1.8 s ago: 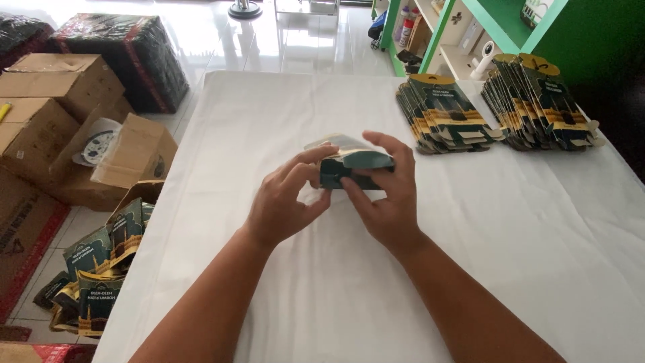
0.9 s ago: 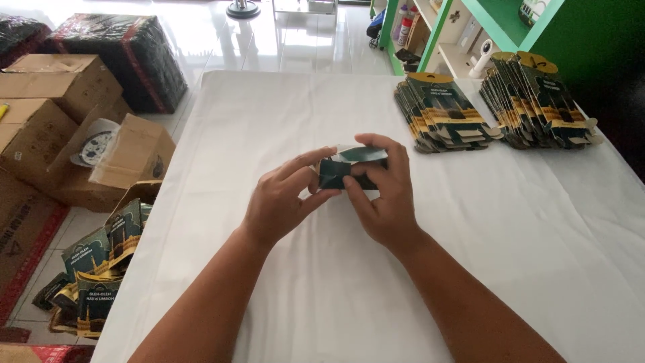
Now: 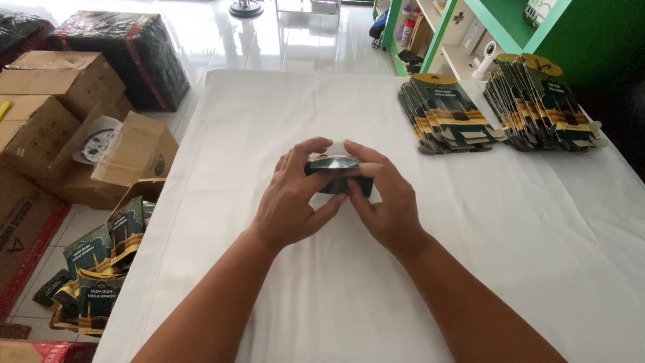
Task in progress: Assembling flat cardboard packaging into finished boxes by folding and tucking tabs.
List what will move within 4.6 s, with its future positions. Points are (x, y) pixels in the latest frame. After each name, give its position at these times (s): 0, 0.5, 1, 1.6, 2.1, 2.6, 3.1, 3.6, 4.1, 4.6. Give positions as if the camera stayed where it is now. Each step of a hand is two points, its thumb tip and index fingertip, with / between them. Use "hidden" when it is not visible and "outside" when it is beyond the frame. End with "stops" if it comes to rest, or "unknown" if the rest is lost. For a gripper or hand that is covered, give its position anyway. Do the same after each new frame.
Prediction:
green and gold cardboard gift box: (338, 173) (336, 172) (330, 166) (329, 156) (343, 175) (357, 197) (350, 182) (345, 173) (334, 172) (340, 174)
left hand: (344, 194)/(343, 177) (345, 193)/(337, 181) (341, 189)/(322, 157) (305, 159)/(285, 129) (357, 221)/(338, 168) (359, 248)/(353, 202) (355, 225)/(340, 185) (364, 224)/(341, 173) (337, 188)/(309, 144) (342, 216)/(327, 171)
right hand: (347, 181)/(350, 172) (341, 182)/(346, 170) (349, 182)/(349, 156) (353, 181)/(397, 135) (360, 201)/(374, 134) (385, 181)/(384, 168) (359, 186)/(373, 150) (330, 224)/(370, 143) (351, 189)/(373, 147) (344, 204)/(362, 165)

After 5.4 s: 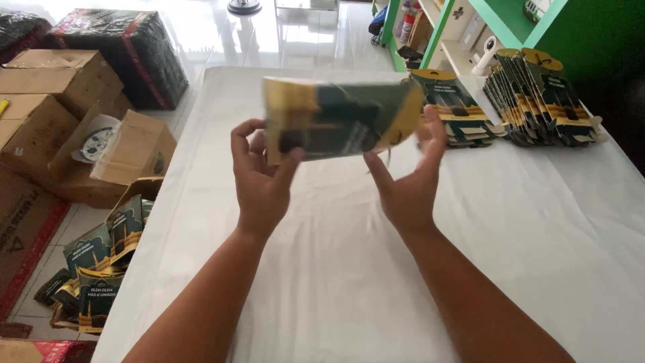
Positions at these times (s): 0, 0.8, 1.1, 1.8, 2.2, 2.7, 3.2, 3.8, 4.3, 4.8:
green and gold cardboard gift box: (341, 119) (340, 167) (321, 158) (340, 180) (333, 165) (336, 173) (335, 177) (334, 176) (335, 176) (337, 181)
left hand: (300, 152)/(265, 124) (347, 198)/(298, 118) (344, 188)/(292, 120) (348, 207)/(328, 143) (353, 200)/(306, 127) (317, 170)/(323, 152) (329, 176)/(316, 161) (328, 174)/(315, 160) (328, 174)/(314, 158) (328, 182)/(314, 173)
right hand: (364, 153)/(432, 113) (389, 152)/(399, 131) (374, 155)/(366, 145) (358, 212)/(350, 201) (361, 184)/(356, 169) (358, 171)/(358, 144) (348, 180)/(357, 158) (353, 173)/(368, 151) (351, 176)/(372, 148) (348, 183)/(374, 169)

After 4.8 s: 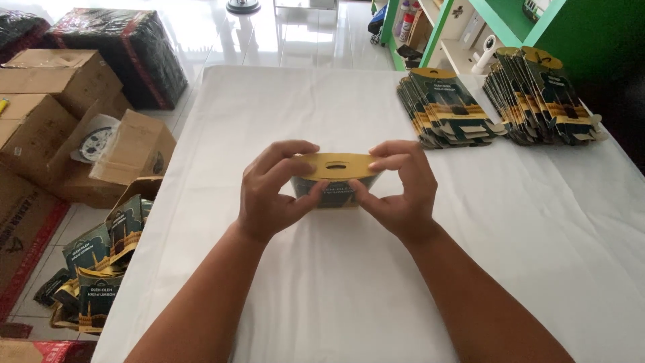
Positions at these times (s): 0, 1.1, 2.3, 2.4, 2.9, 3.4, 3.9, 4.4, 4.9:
green and gold cardboard gift box: (337, 179) (344, 176) (92, 166) (93, 194) (101, 241) stops
green and gold cardboard gift box: (450, 103) (450, 103) (450, 103) (450, 103) (450, 103) (450, 104) (451, 106) (330, 181) (340, 146)
left hand: (327, 181)/(313, 172) (330, 167)/(329, 159) (80, 176)/(47, 167) (61, 184)/(31, 189) (305, 151)/(290, 130) (329, 184)/(318, 164) (329, 179)/(317, 162) (311, 151)/(309, 161) (324, 162)/(313, 139)
right hand: (347, 182)/(373, 167) (363, 172)/(364, 150) (341, 198)/(338, 181) (342, 197)/(340, 182) (334, 188)/(336, 175) (428, 107)/(451, 89) (470, 85)/(481, 89) (354, 151)/(357, 156) (370, 156)/(369, 135)

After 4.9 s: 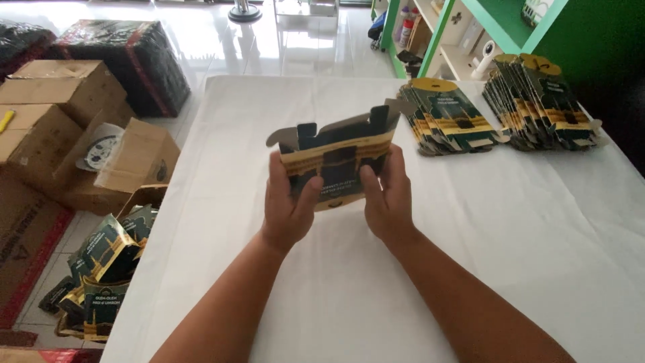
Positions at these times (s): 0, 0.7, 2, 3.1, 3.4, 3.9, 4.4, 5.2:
green and gold cardboard gift box: (337, 159) (349, 173) (338, 180) (338, 175) (341, 177) (367, 157) (332, 170) (341, 155)
left hand: (321, 174)/(310, 152) (362, 209)/(314, 132) (318, 167)/(322, 160) (341, 209)/(333, 195) (307, 205)/(279, 126) (350, 195)/(347, 169) (335, 199)/(339, 182) (343, 186)/(319, 162)
right hand: (367, 167)/(365, 147) (365, 184)/(388, 151) (354, 235)/(371, 187) (338, 211)/(342, 198) (331, 215)/(364, 184) (380, 166)/(368, 149) (342, 201)/(342, 192) (351, 229)/(336, 183)

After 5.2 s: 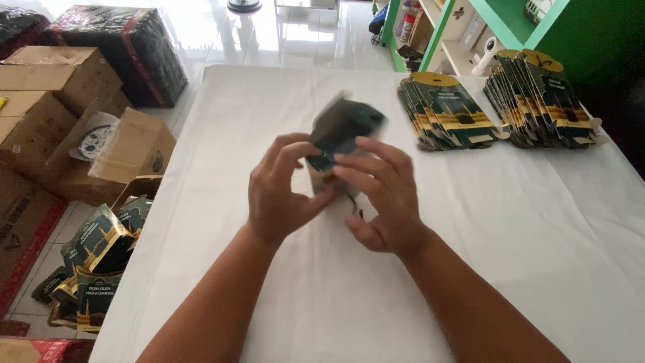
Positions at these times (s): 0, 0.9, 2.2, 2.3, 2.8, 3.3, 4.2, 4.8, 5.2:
green and gold cardboard gift box: (341, 143) (354, 165) (340, 162) (338, 161) (336, 141) (324, 149) (352, 169) (349, 165) (348, 165)
left hand: (342, 177)/(317, 152) (340, 185)/(320, 185) (347, 181)/(348, 161) (345, 178)/(342, 167) (325, 158)/(309, 133) (306, 161)/(278, 129) (350, 214)/(342, 171) (350, 207)/(337, 165) (349, 206)/(338, 164)
right hand: (349, 219)/(335, 173) (351, 166)/(359, 175) (353, 167)/(357, 161) (351, 171)/(352, 161) (362, 157)/(368, 133) (333, 185)/(350, 151) (348, 175)/(373, 135) (357, 169)/(367, 126) (356, 168)/(366, 125)

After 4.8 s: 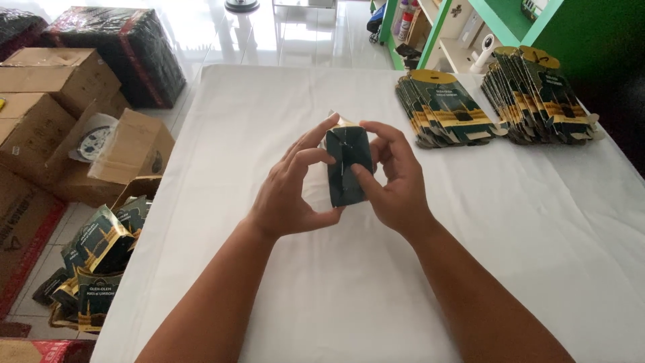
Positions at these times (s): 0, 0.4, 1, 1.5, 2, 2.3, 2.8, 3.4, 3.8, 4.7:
green and gold cardboard gift box: (349, 163) (348, 163) (335, 161) (340, 166) (340, 131) (346, 110) (325, 147) (331, 157) (338, 160) (337, 165)
left hand: (350, 205)/(337, 163) (349, 204)/(337, 163) (329, 179)/(308, 121) (331, 207)/(326, 158) (323, 157)/(285, 122) (309, 145)/(290, 127) (350, 196)/(297, 116) (344, 183)/(302, 128) (350, 189)/(313, 129) (333, 174)/(317, 149)
right hand: (356, 167)/(366, 125) (355, 166)/(365, 123) (345, 181)/(365, 130) (345, 191)/(359, 160) (371, 150)/(415, 110) (383, 140)/(419, 107) (366, 151)/(360, 132) (396, 144)/(393, 142) (375, 193)/(356, 170) (358, 169)/(368, 143)

